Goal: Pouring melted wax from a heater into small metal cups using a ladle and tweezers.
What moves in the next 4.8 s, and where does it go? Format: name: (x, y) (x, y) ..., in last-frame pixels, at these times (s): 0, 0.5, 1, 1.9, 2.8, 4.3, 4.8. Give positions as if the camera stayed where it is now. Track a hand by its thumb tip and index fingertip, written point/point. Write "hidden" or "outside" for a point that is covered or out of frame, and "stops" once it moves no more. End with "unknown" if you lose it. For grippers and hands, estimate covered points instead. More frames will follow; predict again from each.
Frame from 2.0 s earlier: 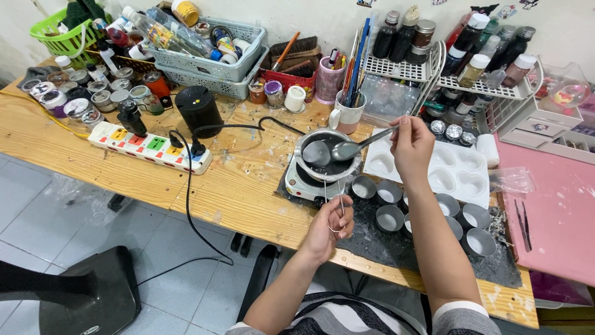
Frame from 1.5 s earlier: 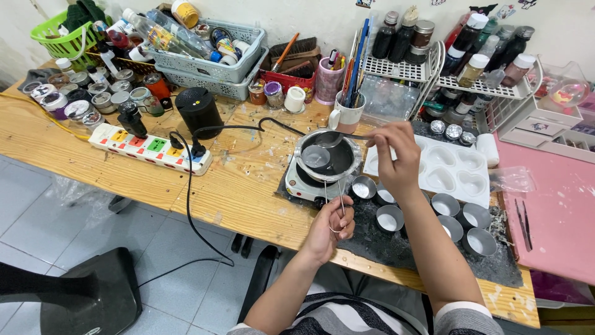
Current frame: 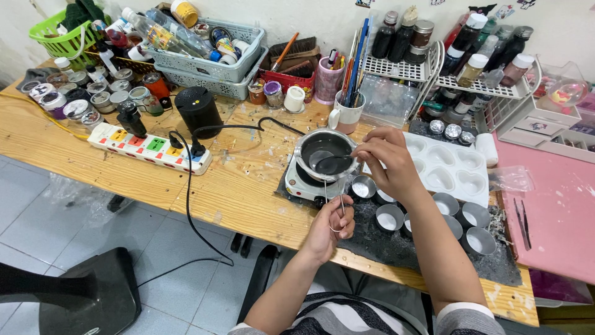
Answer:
metal spoon: (346, 159) (342, 151) (345, 156) (343, 150) (340, 155) (342, 156) (332, 164)
small metal cup: (321, 161) (329, 147) (327, 164) (335, 156) hidden hidden hidden
right hand: (358, 154)/(355, 154) (351, 154)/(352, 149) (358, 153)/(358, 152) (352, 154)/(354, 149) (350, 157)/(351, 152) (352, 157)/(354, 154) (347, 162)/(345, 160)

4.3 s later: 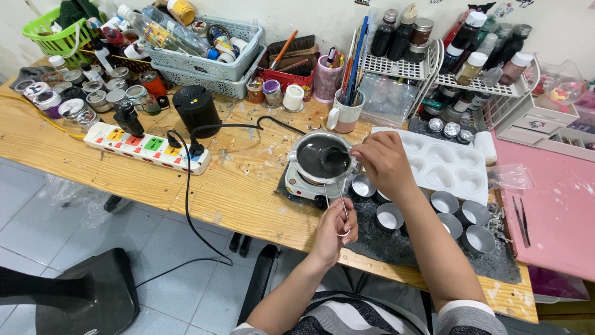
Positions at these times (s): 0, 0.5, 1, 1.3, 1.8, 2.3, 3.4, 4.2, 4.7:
metal spoon: (343, 154) (333, 162) (333, 152) (342, 161) (336, 160) (337, 152) (348, 157) (341, 152) (346, 157)

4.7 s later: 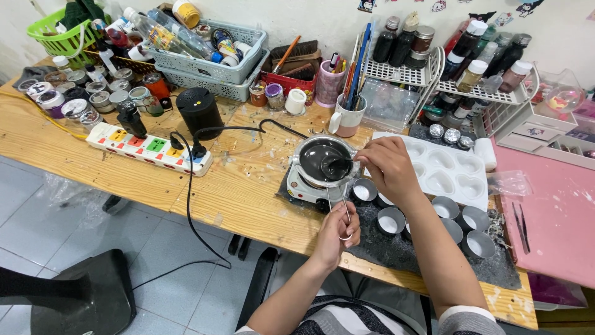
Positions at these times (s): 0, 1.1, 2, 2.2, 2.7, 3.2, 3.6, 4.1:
right hand: (358, 160)/(359, 158) (350, 166)/(350, 163) (349, 164)/(352, 160) (344, 165)/(346, 163) (347, 151)/(346, 150) (364, 148)/(362, 152) (366, 172)/(365, 172) (351, 160)/(352, 158)

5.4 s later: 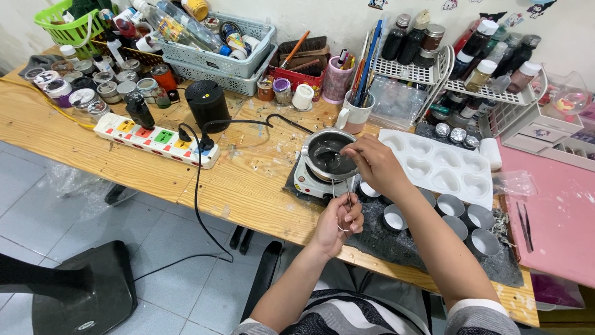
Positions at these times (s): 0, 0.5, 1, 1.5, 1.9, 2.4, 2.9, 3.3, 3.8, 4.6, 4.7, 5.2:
metal spoon: (337, 154) (344, 150) (340, 156) (344, 152) (342, 152) (350, 149) (360, 163) (349, 160) (338, 155) (361, 146) stops
right hand: (350, 153)/(347, 151) (353, 152)/(354, 151) (353, 151)/(350, 152) (352, 152)/(354, 150) (350, 147)/(349, 146) (359, 138)/(358, 143) (377, 175)/(376, 175) (359, 160)/(359, 158) (349, 154)/(348, 153) (392, 137)/(379, 142) (398, 137)/(385, 141) (380, 140)/(372, 141)

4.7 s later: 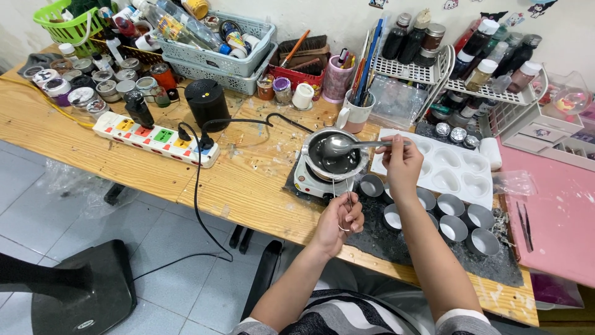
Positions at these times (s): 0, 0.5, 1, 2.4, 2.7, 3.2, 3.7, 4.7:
metal spoon: (363, 144) (360, 146) (359, 149) (373, 141) (375, 141) (361, 160) (347, 172) (353, 156)
small metal cup: hidden hidden hidden (338, 140) (341, 140) (331, 159) (332, 163) (341, 148)
right hand: (397, 136)/(384, 140) (378, 139)/(371, 141) (391, 142)/(382, 145) (406, 128)/(390, 134) (409, 128)/(392, 134) (389, 154)/(376, 157) (362, 183)/(358, 181) (361, 173)/(360, 167)

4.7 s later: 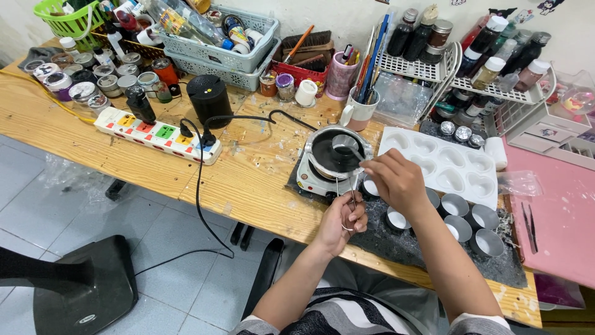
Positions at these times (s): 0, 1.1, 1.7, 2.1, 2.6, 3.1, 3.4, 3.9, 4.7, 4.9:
small metal cup: (344, 145) (344, 157) (340, 160) (351, 165) (346, 159) hidden hidden hidden hidden hidden
right hand: (364, 171)/(363, 165) (385, 142)/(381, 146) (362, 162)/(362, 159) (357, 163)/(358, 160) (369, 156)/(369, 155) (360, 151)/(358, 150) (365, 136)/(363, 139) (378, 156)/(376, 155) (359, 138)/(359, 139) (365, 142)/(364, 144)

